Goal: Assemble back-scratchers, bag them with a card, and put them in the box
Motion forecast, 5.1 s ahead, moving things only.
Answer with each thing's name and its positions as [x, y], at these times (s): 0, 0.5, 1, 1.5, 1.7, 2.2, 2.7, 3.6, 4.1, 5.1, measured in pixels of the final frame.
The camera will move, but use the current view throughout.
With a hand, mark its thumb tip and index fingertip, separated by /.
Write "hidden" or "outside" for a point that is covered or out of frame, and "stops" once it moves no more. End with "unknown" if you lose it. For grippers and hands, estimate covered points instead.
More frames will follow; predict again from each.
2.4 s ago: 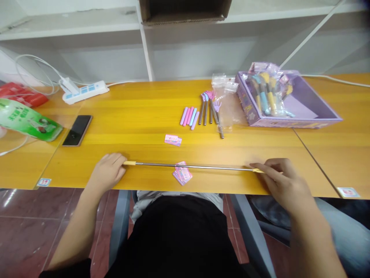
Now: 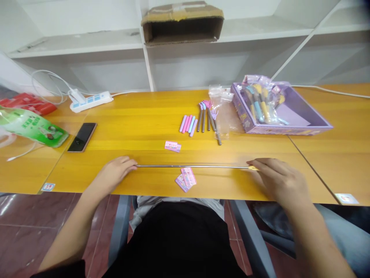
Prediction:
yellow telescopic back-scratcher: [186, 166] [195, 168] [186, 168] [184, 176] [185, 177] [185, 176] [184, 176] [204, 163] [202, 165] [184, 172]
left hand: [135, 167]/[136, 167] [132, 170]/[132, 168] [142, 171]/[146, 166] [176, 178]/[181, 171] [179, 180]/[185, 172] [180, 179]/[183, 173] [177, 178]/[181, 173] [138, 165]/[141, 161] [137, 165]/[141, 161] [174, 179]/[181, 171]
right hand: [255, 168]/[250, 164] [274, 170]/[265, 166] [250, 169]/[242, 163] [206, 172]/[198, 166] [197, 175]/[192, 170] [200, 173]/[194, 170] [210, 174]/[199, 165] [285, 167]/[276, 161] [278, 165]/[281, 170] [199, 167]/[204, 168]

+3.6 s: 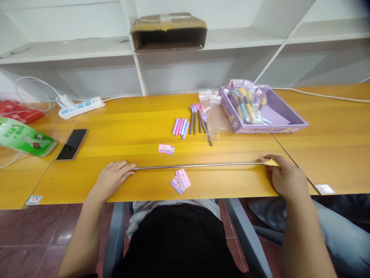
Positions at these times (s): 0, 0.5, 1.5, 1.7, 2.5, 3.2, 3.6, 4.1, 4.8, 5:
yellow telescopic back-scratcher: [198, 165] [196, 167] [179, 175] [181, 168] [154, 127] [166, 136] [177, 137] [201, 129] [178, 145] [176, 147]
clear plastic bag: hidden hidden hidden hidden [213, 111] [186, 110] [173, 133] [142, 122] [136, 125] [139, 117]
left hand: [133, 171]/[135, 166] [132, 171]/[136, 167] [169, 183]/[176, 174] [170, 176]/[174, 165] [154, 135]/[150, 133] [171, 147]/[171, 149] [178, 160]/[178, 160] [162, 140]/[160, 143] [154, 133]/[152, 136] [159, 137]/[156, 138]
right hand: [271, 164]/[264, 159] [266, 163]/[269, 167] [193, 169]/[198, 170] [197, 158]/[199, 158] [213, 127]/[219, 131] [189, 134]/[194, 132] [179, 146]/[175, 144] [203, 122]/[194, 124] [181, 148]/[176, 148] [178, 150]/[176, 149]

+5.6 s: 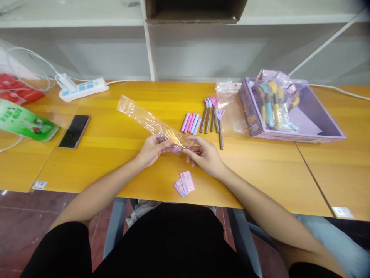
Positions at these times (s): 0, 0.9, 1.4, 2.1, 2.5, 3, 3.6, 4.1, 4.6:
yellow telescopic back-scratcher: [183, 147] [169, 135] [161, 139] [158, 134] [160, 129] [163, 127] [162, 129] [166, 132] [169, 130]
clear plastic bag: [149, 124] [128, 109] [146, 129] [155, 133] [156, 125] [158, 118] [157, 120] [159, 121] [164, 119]
left hand: [173, 140]/[170, 139] [157, 127]/[157, 130] [169, 143]/[172, 143] [173, 147]/[175, 145] [174, 148]/[176, 146] [176, 154]/[177, 146] [174, 151]/[177, 147] [176, 154]/[178, 147] [175, 149]/[179, 147]
right hand: [183, 151]/[184, 140] [194, 151]/[196, 148] [186, 158]/[189, 155] [183, 168]/[178, 161] [178, 157]/[175, 155] [175, 153]/[176, 146] [177, 151]/[177, 141] [176, 151]/[179, 151] [177, 149]/[180, 157]

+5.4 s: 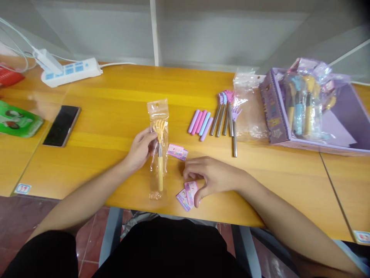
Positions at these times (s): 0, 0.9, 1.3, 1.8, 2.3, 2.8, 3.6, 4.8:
yellow telescopic back-scratcher: [160, 155] [171, 179] [176, 190] [175, 191] [175, 191] [175, 193] [174, 191] [173, 194]
clear plastic bag: [158, 151] [169, 182] [174, 189] [172, 191] [172, 192] [172, 194] stops
pink label card: [192, 192] [195, 157] [189, 157] [195, 147] [196, 146] [199, 140] [200, 141] [196, 146]
left hand: [160, 133]/[156, 137] [179, 154]/[179, 158] [183, 168]/[182, 162] [183, 172]/[185, 141] [183, 172]/[187, 141] [182, 175]/[192, 149] [182, 174]/[189, 145] [183, 179]/[192, 155]
right hand: [191, 203]/[190, 184] [192, 160]/[194, 157] [194, 166]/[182, 164] [200, 153]/[195, 148] [200, 151]/[196, 146] [200, 142]/[203, 133] [201, 144]/[204, 139] [196, 145]/[200, 141]

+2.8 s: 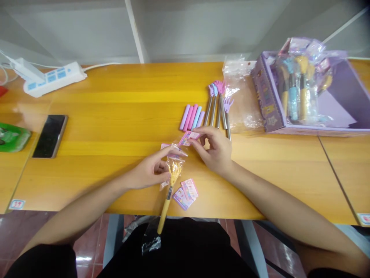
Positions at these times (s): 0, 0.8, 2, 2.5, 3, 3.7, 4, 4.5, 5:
pink label card: [188, 138] [190, 139] [187, 144] [188, 148] [187, 151] [182, 148] [184, 148] [183, 149] [180, 148]
left hand: [174, 176]/[183, 148] [174, 174]/[180, 143] [175, 180]/[184, 154] [177, 180]/[187, 154] [175, 179]/[186, 151] [173, 173]/[178, 146] unknown
right hand: [191, 140]/[191, 131] [191, 141]/[192, 137] [186, 144]/[190, 139] [185, 149]/[189, 144] [184, 151]/[187, 141] [186, 147]/[188, 146] [187, 144]/[188, 145] [186, 145]/[186, 145] [186, 147]/[185, 150]

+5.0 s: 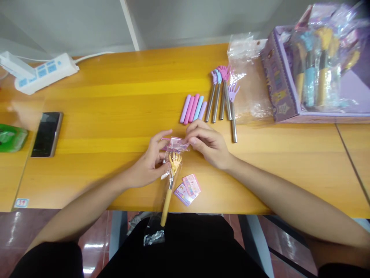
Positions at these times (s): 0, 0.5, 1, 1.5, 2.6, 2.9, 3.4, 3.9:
yellow telescopic back-scratcher: [170, 187] [170, 186] [169, 186] [163, 166] [326, 61] [321, 65] [338, 67] [364, 71]
clear plastic bag: [166, 190] [167, 188] [165, 188] [161, 170] [325, 60] [320, 63] [338, 64] [366, 64]
pink label card: [179, 144] [180, 140] [179, 141] [145, 109] [338, 9] [337, 12] [358, 11] outside
left hand: [175, 166]/[173, 133] [174, 165]/[182, 141] [174, 165]/[182, 141] [154, 140]/[149, 113] [157, 144]/[162, 123] [158, 144]/[163, 127] [157, 142]/[163, 131] [163, 140]/[164, 136]
right hand: [186, 141]/[185, 145] [181, 143]/[182, 137] [181, 144]/[180, 131] [171, 183]/[172, 171] [329, 76]/[329, 72] [322, 78]/[325, 77] unknown

